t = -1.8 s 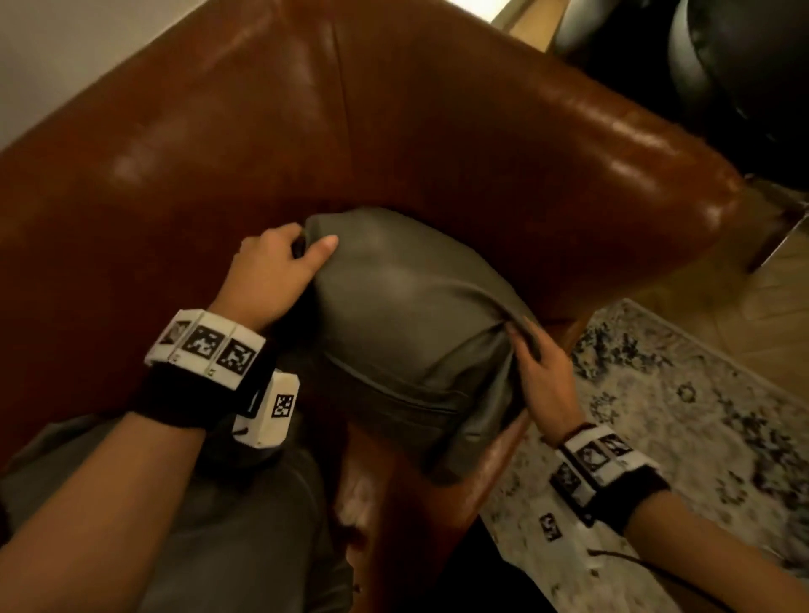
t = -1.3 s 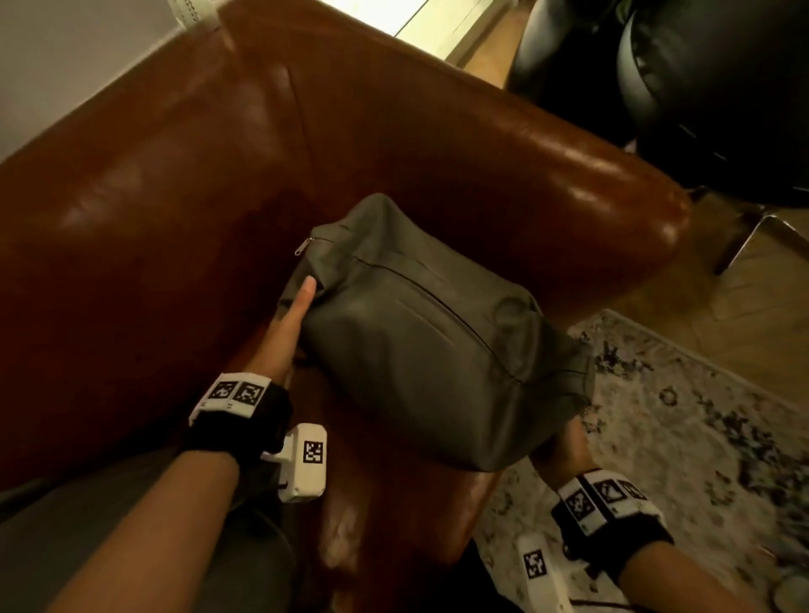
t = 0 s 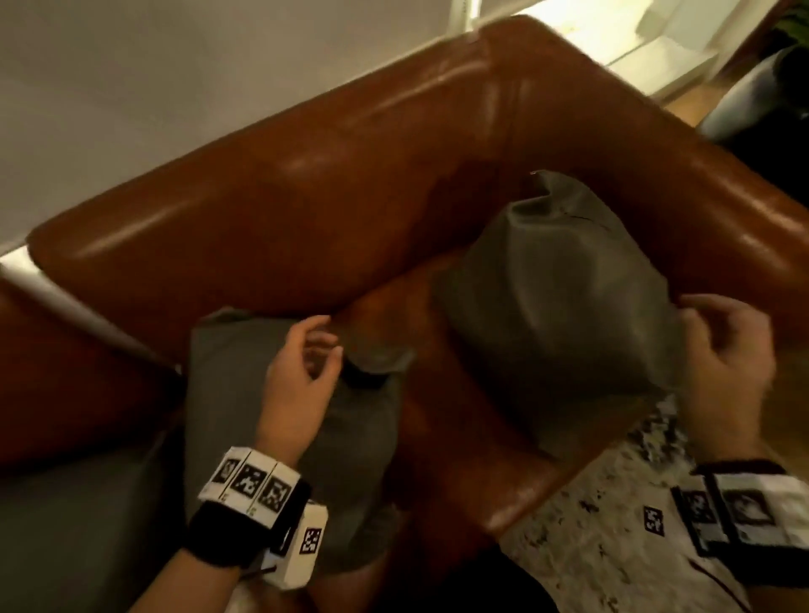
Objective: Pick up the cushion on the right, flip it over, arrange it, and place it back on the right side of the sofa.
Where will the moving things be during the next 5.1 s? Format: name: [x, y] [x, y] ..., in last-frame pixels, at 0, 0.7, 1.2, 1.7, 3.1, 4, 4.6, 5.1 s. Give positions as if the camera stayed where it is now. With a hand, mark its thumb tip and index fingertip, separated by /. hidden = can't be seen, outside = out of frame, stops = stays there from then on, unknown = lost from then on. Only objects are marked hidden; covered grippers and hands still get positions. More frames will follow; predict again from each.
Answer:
gray square cushion: [303, 436] [274, 436] [282, 394] [271, 359] [214, 365] outside stops
gray square cushion: [82, 531] [82, 531] [82, 531] [82, 531] [82, 531] outside outside outside
left hand: [341, 350]/[335, 322] [248, 514]/[203, 535] [140, 454]/[165, 437] [121, 443]/[163, 415] [207, 408]/[189, 401] outside outside outside
right hand: [691, 311]/[687, 299] [331, 356]/[333, 344] [336, 275]/[332, 303] [377, 271]/[345, 278] [339, 275]/[359, 238] outside/[7, 480] [3, 528]/[45, 498] outside/[49, 442]

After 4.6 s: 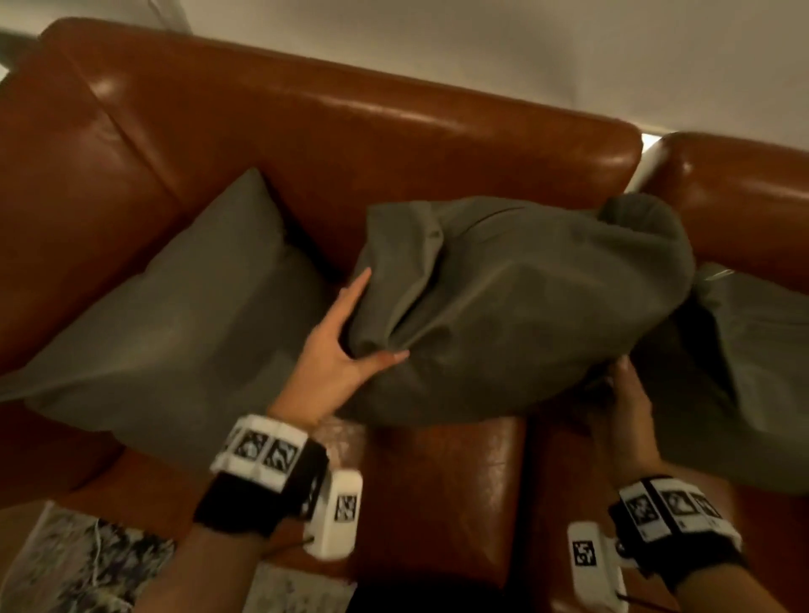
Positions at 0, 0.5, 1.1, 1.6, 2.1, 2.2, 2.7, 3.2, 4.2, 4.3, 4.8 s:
gray square cushion: [512, 310] [479, 307] [445, 308] stops
gray square cushion: [183, 335] [183, 335] [183, 335] [183, 335] [140, 327] [96, 329] [204, 412] [192, 405] [96, 371] [94, 372] [90, 365]
left hand: [408, 350]/[368, 266] [398, 327]/[360, 291] [365, 330]/[351, 306] [162, 419]/[114, 431] [59, 399]/[87, 409] outside/[60, 424] [123, 482]/[118, 476] [95, 495]/[106, 476] [144, 445]/[68, 454] [153, 448]/[86, 454] [93, 460]/[15, 503]
right hand: [620, 349]/[591, 338] [612, 295]/[575, 292] [610, 292]/[657, 273] [271, 274]/[282, 246] [199, 241]/[243, 228] [137, 225]/[185, 191] [231, 367]/[217, 308] [256, 316]/[261, 287] [116, 293]/[184, 245] [125, 292]/[174, 250] [127, 283]/[181, 230]

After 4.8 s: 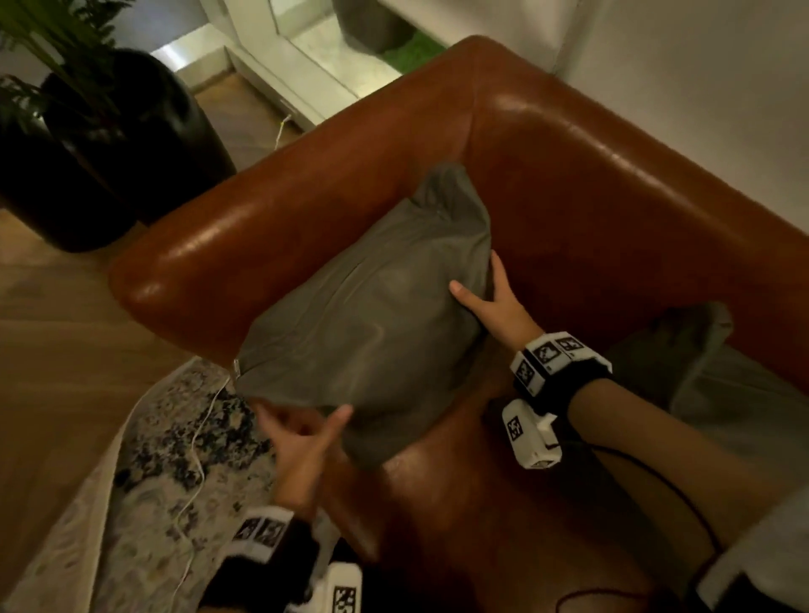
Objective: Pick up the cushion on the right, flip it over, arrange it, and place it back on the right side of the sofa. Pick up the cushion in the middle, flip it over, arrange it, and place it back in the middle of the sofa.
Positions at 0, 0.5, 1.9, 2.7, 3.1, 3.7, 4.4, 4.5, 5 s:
gray square cushion: [379, 322] [400, 330] [400, 330] [370, 327] [357, 330] [362, 336] [356, 344] stops
left hand: [353, 402]/[266, 386] [621, 362]/[612, 336] [335, 382]/[333, 378] [233, 351]/[236, 348] [175, 372]/[189, 396] [190, 401]/[174, 411] [235, 376]/[235, 366] [237, 374]/[232, 363] [243, 369]/[236, 366]
right hand: [447, 278]/[488, 248] outside [586, 321]/[580, 313] [463, 216]/[489, 197] [486, 172]/[496, 197] [478, 206]/[476, 207] [453, 209]/[458, 214] [444, 217]/[455, 230] [425, 237]/[428, 254]

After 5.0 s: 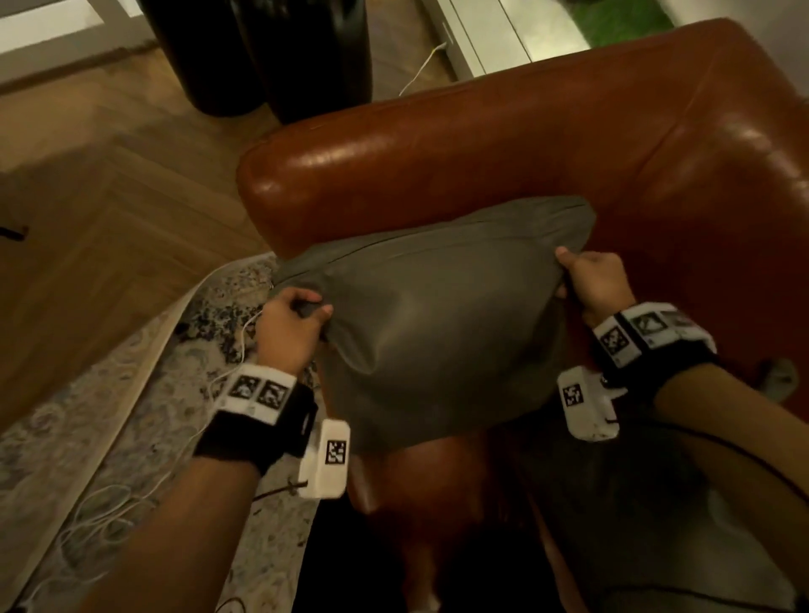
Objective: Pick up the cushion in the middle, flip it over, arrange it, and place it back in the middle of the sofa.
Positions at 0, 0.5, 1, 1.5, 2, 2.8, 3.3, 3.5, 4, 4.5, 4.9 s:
gray square cushion: [440, 322] [439, 310] [435, 304] [435, 303] [429, 308] [461, 325] [421, 343] [458, 325] [423, 329] stops
left hand: [326, 302]/[321, 296] [454, 388]/[453, 339] [376, 316]/[329, 275] [366, 301]/[282, 285] [347, 293]/[312, 279] [291, 331]/[304, 321] [227, 311]/[272, 314] [252, 313]/[271, 315] [234, 300]/[268, 312] [259, 305]/[263, 316] [199, 312]/[218, 331]
right hand: [558, 243]/[553, 263] [452, 342]/[447, 299] [554, 263]/[579, 229] [508, 262]/[526, 228] [449, 323]/[460, 282] [673, 185]/[641, 210] [564, 225]/[588, 197] [278, 332]/[277, 292] [508, 263]/[517, 229] [540, 240]/[573, 202] [609, 210]/[621, 235]

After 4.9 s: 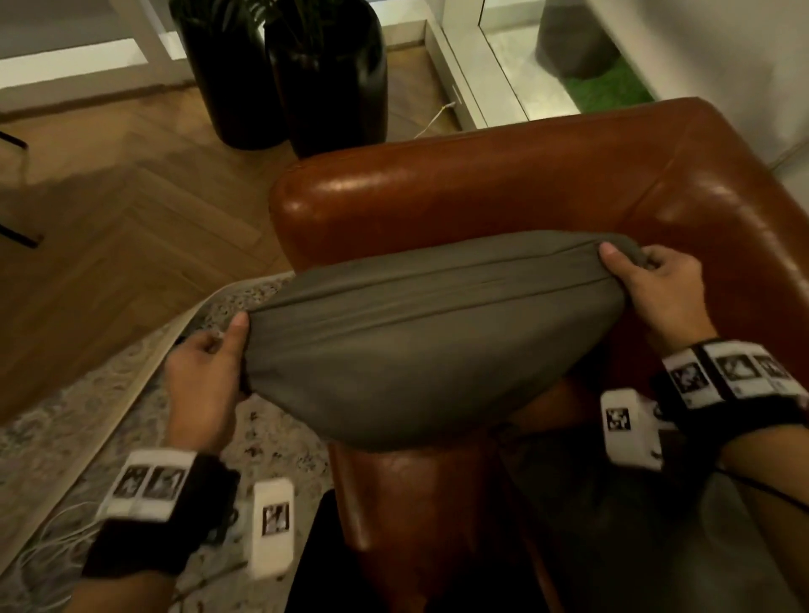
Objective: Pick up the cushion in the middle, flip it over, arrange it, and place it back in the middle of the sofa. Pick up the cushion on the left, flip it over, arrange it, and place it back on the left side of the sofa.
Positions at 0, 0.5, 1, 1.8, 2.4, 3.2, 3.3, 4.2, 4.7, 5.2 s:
gray square cushion: [651, 531] [651, 531] [651, 531] [651, 531] [651, 531] [651, 531] [651, 531] [651, 531] [767, 575] [758, 586]
gray square cushion: [436, 339] [437, 328] [444, 351] [457, 336] [460, 340] [438, 338] [436, 332] [447, 298] stops
left hand: [232, 305]/[244, 326] [224, 288]/[224, 311] [298, 339]/[289, 322] [297, 303]/[319, 316] [352, 270]/[340, 250] [300, 315]/[310, 340] [311, 311]/[320, 340] [687, 610]/outside [711, 554]/[767, 525] [705, 483]/[653, 387]
right hand: [601, 242]/[612, 264] [650, 224]/[637, 247] [611, 271]/[605, 281] [626, 232]/[608, 248] [529, 237]/[530, 218] [589, 272]/[570, 293] [581, 271]/[568, 292] outside [774, 607]/outside outside

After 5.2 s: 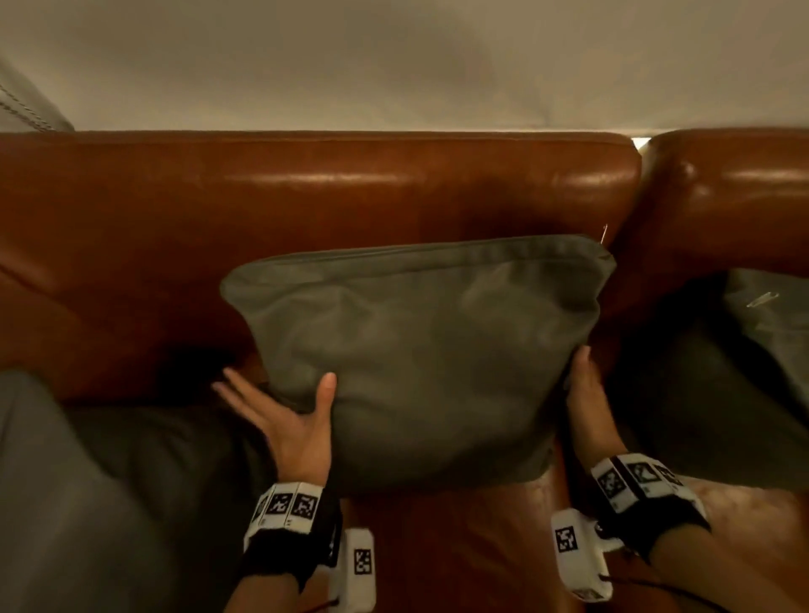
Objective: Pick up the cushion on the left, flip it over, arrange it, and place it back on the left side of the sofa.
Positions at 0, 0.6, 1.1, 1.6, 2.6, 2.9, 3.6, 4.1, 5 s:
gray square cushion: [430, 360] [439, 381] [433, 380] [434, 370] [448, 400] [474, 352] [466, 368] [462, 365] [447, 379]
left hand: [335, 368]/[242, 360] [319, 368]/[304, 375] [325, 364]/[304, 363] [333, 366]/[308, 349] [298, 289]/[317, 326] [268, 306]/[286, 320] [210, 328]/[216, 351] [241, 313]/[253, 331] [240, 356]/[262, 352]
right hand: [575, 338]/[575, 333] [414, 362]/[421, 315] [535, 329]/[557, 300] [537, 414]/[556, 380] [629, 318]/[595, 318] [723, 296]/[665, 291] [730, 321]/[710, 338] [676, 339]/[668, 329] [657, 332]/[685, 329]

